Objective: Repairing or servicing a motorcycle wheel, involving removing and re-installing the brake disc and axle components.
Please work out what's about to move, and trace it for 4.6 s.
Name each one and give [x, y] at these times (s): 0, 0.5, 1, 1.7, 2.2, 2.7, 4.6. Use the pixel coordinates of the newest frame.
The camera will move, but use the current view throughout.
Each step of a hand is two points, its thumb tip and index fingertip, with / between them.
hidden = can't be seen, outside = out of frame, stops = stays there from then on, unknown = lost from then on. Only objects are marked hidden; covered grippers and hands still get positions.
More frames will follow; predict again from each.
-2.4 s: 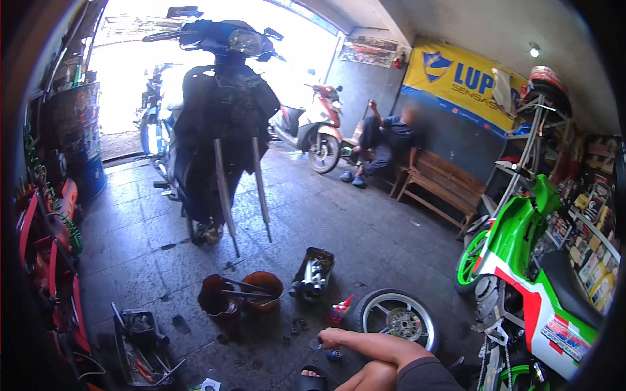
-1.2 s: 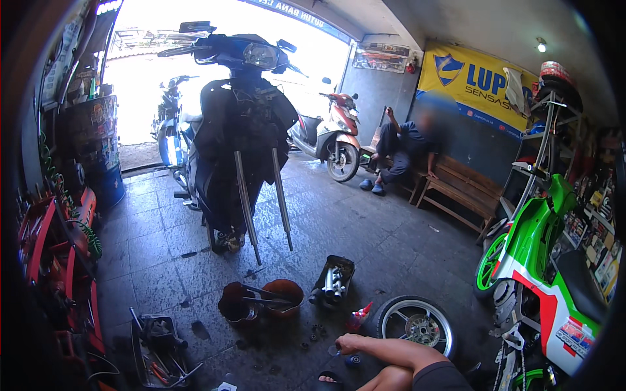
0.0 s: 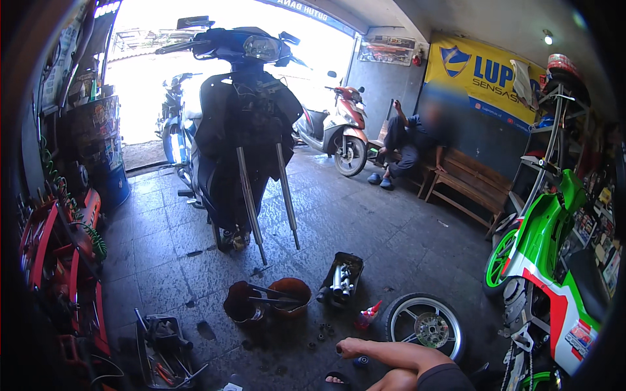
right hand: [344, 356]/[339, 352] [352, 354]/[349, 349] [356, 353]/[354, 346] [358, 341]/[366, 338] [361, 361]/[366, 356] [351, 387]/[350, 390] [329, 373]/[331, 374]

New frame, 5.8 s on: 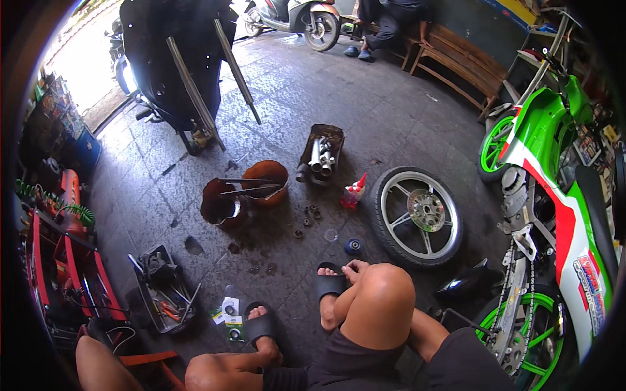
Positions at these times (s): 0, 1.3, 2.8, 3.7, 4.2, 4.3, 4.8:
bunch of red-capped oil bottles: [353, 193] [353, 193] [353, 193] [355, 191] [346, 179] stops
right hand: [348, 272]/[351, 268] [356, 274]/[358, 275] [348, 252]/[354, 240] [340, 204]/[366, 190] [334, 191]/[352, 180] [333, 190]/[351, 179] [346, 204]/[365, 194]

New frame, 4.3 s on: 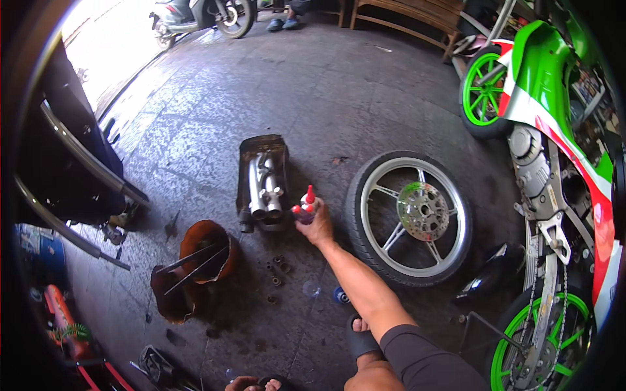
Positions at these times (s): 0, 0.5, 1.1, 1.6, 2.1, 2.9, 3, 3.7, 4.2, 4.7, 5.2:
small blue can: [341, 295] [341, 295] [341, 295] [338, 298] [426, 335] hidden hidden hidden hidden [447, 357] [447, 357]
round metal bearing: [343, 297] [343, 297] [343, 297] [390, 321] [425, 336] hidden hidden hidden hidden hidden [446, 358]
silver motorcycle wheel with brake disc: [412, 217] [412, 217] [412, 217] [412, 217] [412, 217] [412, 217] [412, 217] [412, 217] [413, 214] [388, 276] [384, 282]
left hand: [256, 389]/[259, 382] [253, 384]/[255, 377] outside/[269, 383] outside/[259, 388] outside/[285, 388] outside outside outside outside outside outside
right hand: [296, 222]/[315, 198] [318, 239]/[338, 215] [339, 313]/[343, 282] [333, 305]/[336, 286] [415, 338]/[430, 323] [428, 299]/[440, 288] [434, 286]/[448, 279] [383, 281]/[400, 254] [387, 281]/[398, 254] [346, 347]/[361, 325] [461, 326]/[460, 320]

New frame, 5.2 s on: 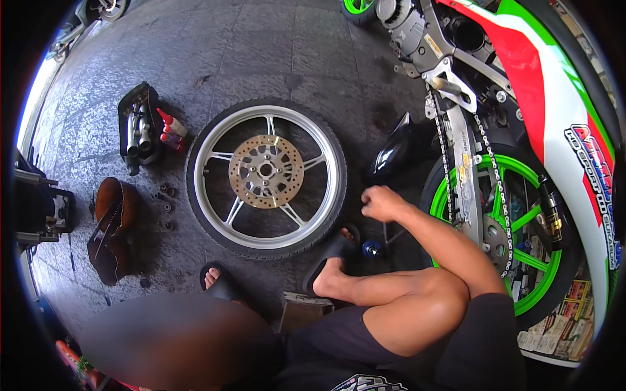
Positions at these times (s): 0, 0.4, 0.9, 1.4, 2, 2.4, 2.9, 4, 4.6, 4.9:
round metal bearing: [373, 251] [373, 251] [375, 244] [321, 191] [277, 174] [277, 173] [287, 161] hidden hidden hidden
dark rag: [132, 344] [132, 344] [132, 344] [132, 344] [132, 344] [132, 344] [132, 344] [133, 279] [165, 265] [177, 319]
left hand: [193, 386]/[171, 355] [188, 375]/[169, 342] [194, 367]/[174, 331] [237, 371]/[206, 339] [224, 390]/[230, 355] [216, 389]/[218, 352] outside/[221, 371] [145, 331]/[129, 334] [151, 303]/[135, 305] [156, 355]/[149, 358]
right hand: [367, 209]/[366, 203] [371, 265]/[381, 248] [372, 252]/[376, 238] [322, 198]/[315, 184] [278, 179]/[275, 166] [277, 178]/[275, 164] [291, 170]/[280, 154] [144, 287]/[146, 286] [155, 307]/[146, 305] [183, 257]/[184, 251]

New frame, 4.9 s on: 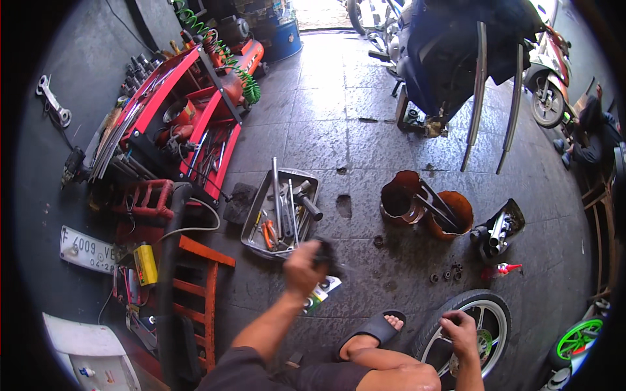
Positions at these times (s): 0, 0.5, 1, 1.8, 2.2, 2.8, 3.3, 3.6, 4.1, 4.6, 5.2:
hammer: [307, 204] [297, 194] [352, 252] [503, 378] [504, 373] [508, 380] [511, 388] [491, 371] [473, 356] stops
steel punch rod: hidden hidden hidden [290, 208] [286, 174] [459, 281] [487, 332] [487, 339] [473, 331] [474, 329] [473, 324]
left hand: [323, 259]/[319, 247] [310, 200]/[299, 205] [359, 237]/[362, 239] [302, 241]/[301, 237] [287, 170]/[283, 159] [466, 290]/[466, 280] [489, 342]/[488, 336] [489, 348]/[486, 343] [475, 339]/[472, 336] stops
right hand: [442, 321]/[443, 318] [478, 368]/[480, 367] [431, 305]/[418, 309] outside outside/[492, 390] outside outside [472, 383]/[476, 384] [458, 364]/[458, 367] [455, 361]/[456, 365] [455, 359]/[458, 361]

